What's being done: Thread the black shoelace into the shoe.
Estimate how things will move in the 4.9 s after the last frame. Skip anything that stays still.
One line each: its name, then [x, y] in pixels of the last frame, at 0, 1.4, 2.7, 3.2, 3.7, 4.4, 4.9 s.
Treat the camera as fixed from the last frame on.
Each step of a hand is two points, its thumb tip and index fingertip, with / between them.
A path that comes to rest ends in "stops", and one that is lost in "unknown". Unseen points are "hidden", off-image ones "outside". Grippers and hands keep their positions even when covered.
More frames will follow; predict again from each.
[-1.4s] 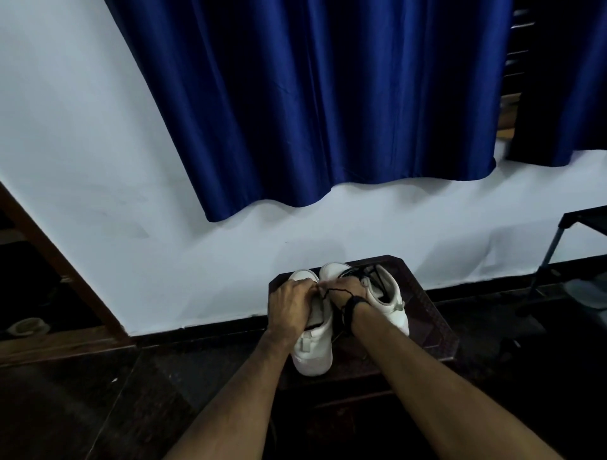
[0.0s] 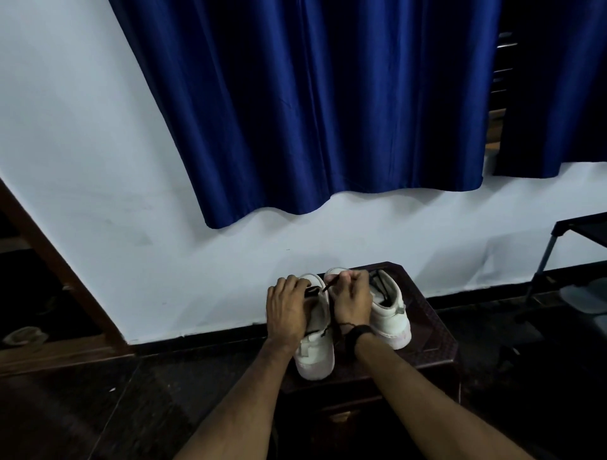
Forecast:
black shoelace: [318, 289] [313, 293] [313, 293] [320, 291] [317, 292] [327, 268] [327, 293]
left hand: [309, 301]/[308, 291] [312, 296]/[294, 288] [300, 303]/[288, 294] [301, 300]/[286, 295] [302, 299]/[286, 293] [314, 277]/[317, 276] [308, 292]/[306, 302]
right hand: [344, 273]/[342, 276] [330, 295]/[333, 291] [339, 296]/[342, 294] [341, 279]/[332, 288] [333, 278]/[326, 286] [326, 231]/[318, 238] [353, 266]/[349, 273]

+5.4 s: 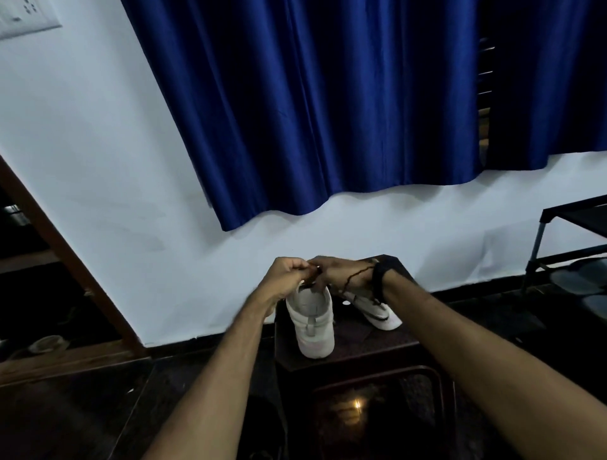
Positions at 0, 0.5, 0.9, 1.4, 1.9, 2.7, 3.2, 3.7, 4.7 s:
black shoelace: [314, 276] [313, 276] [307, 281] [307, 283] [307, 284] [306, 285] [300, 285] [297, 287] [278, 302]
left hand: [315, 270]/[318, 274] [302, 284]/[303, 287] [293, 291]/[296, 288] [291, 289]/[292, 302] [287, 285]/[287, 304] [281, 279]/[285, 305] [266, 288]/[283, 298] [285, 295]/[289, 298] [261, 308]/[266, 309]
right hand: [314, 290]/[304, 281] [313, 259]/[300, 255] [321, 272]/[314, 268] [319, 280]/[315, 281] [316, 283]/[310, 278] [303, 282]/[303, 282] [302, 283]/[300, 283] [298, 283]/[310, 277] [298, 286]/[312, 281]

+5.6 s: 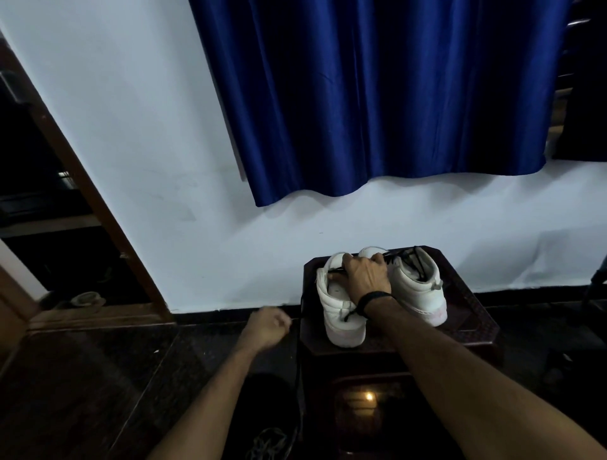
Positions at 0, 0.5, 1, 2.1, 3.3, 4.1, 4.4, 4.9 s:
black shoelace: [303, 302] [317, 288] [318, 294] [322, 270] [314, 259] [330, 278] [339, 273] [316, 270]
left hand: [279, 330]/[290, 334] [313, 295]/[315, 290] [310, 301]/[319, 304] [319, 264]/[316, 279] [311, 212]/[309, 212] [318, 246]/[327, 251] [332, 288]/[335, 288] [302, 273]/[311, 267]
right hand: [330, 269]/[348, 266] [338, 269]/[347, 262] [338, 272]/[343, 270] [334, 268]/[344, 274] [337, 225]/[340, 243] [341, 266]/[336, 263] [342, 291]/[340, 292] [349, 283]/[342, 261]

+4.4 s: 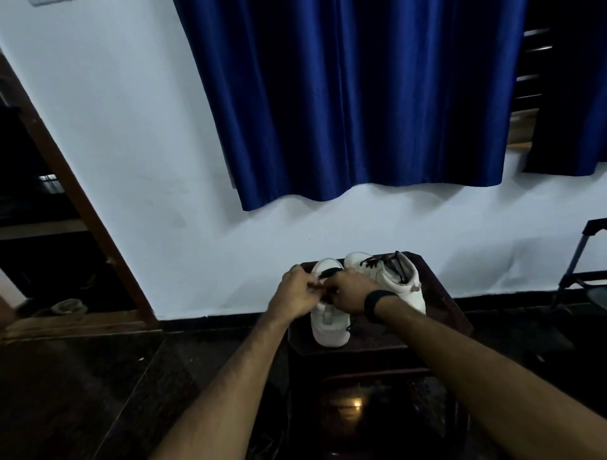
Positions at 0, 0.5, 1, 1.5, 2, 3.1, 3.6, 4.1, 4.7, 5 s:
black shoelace: [325, 276] [304, 274] [309, 276] [292, 267] [301, 241] [332, 256] [340, 248] [340, 272] [349, 277] [347, 276]
left hand: [318, 290]/[321, 291] [290, 276]/[299, 270] [310, 276]/[315, 277] [301, 251]/[294, 267] [293, 226]/[299, 225] [329, 239]/[339, 252] [328, 251]/[334, 252] [333, 260]/[329, 263] [344, 270]/[341, 269] [342, 273]/[340, 273]
right hand: [328, 293]/[326, 294] [334, 285]/[328, 264] [337, 281]/[326, 273] [338, 284]/[327, 274] [297, 248]/[291, 266] [329, 243]/[331, 248] [346, 272]/[348, 279] [356, 274]/[355, 283] [347, 280]/[351, 289] [357, 279]/[357, 283]

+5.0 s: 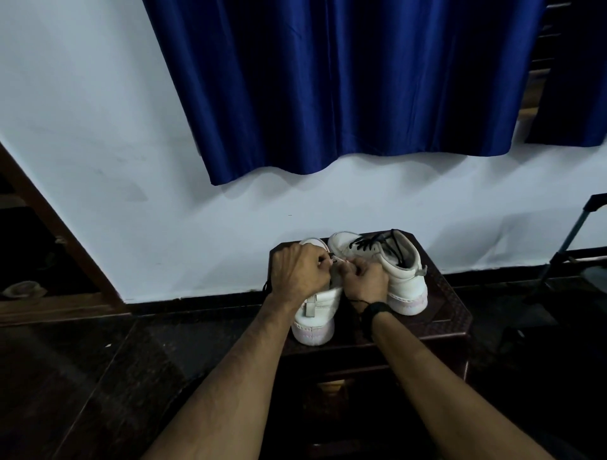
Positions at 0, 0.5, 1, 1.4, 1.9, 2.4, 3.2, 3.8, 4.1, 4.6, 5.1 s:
black shoelace: [332, 261] [334, 260] [324, 252] [324, 255] [356, 245] [357, 233] [322, 257] [313, 257] [313, 257] [313, 257] [320, 259]
left hand: [327, 258]/[324, 257] [330, 252]/[324, 252] [322, 260]/[311, 259] [315, 262]/[307, 252] [313, 265]/[285, 249] [300, 274]/[284, 262] [295, 268]/[295, 258] [295, 260]/[290, 262] [296, 260]/[288, 264] [297, 264]/[289, 269] [293, 261]/[286, 266]
right hand: [343, 264]/[343, 268] [340, 261]/[332, 265] [347, 243]/[343, 245] [353, 263]/[352, 259] [409, 191]/[409, 192] [401, 200]/[388, 208] [361, 273]/[357, 291] [331, 266]/[327, 265] [333, 276]/[327, 261] [337, 272]/[337, 261] [338, 249]/[357, 273]

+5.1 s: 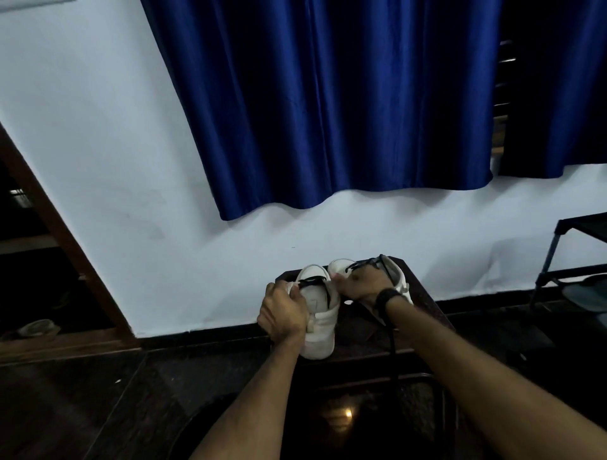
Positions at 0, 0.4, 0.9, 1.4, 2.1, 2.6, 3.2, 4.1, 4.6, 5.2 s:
black shoelace: [318, 281] [352, 265] [321, 282] [320, 277] [306, 283] [302, 286] [298, 287] [273, 288] [269, 318] [293, 291]
left hand: [295, 285]/[290, 289] [334, 238]/[360, 256] [293, 277]/[292, 290] [297, 260]/[289, 278] [282, 284]/[292, 298] [279, 284]/[295, 294] [280, 281]/[292, 305] [256, 294]/[259, 290] [252, 345]/[240, 361] [283, 308]/[287, 318]
right hand: [332, 272]/[350, 293] [345, 223]/[332, 217] [358, 266]/[362, 261] [318, 241]/[308, 244] [315, 281]/[311, 279] [309, 279]/[307, 280] [302, 279]/[304, 282] [295, 290]/[301, 284] [299, 297]/[303, 287] [297, 288]/[306, 279]

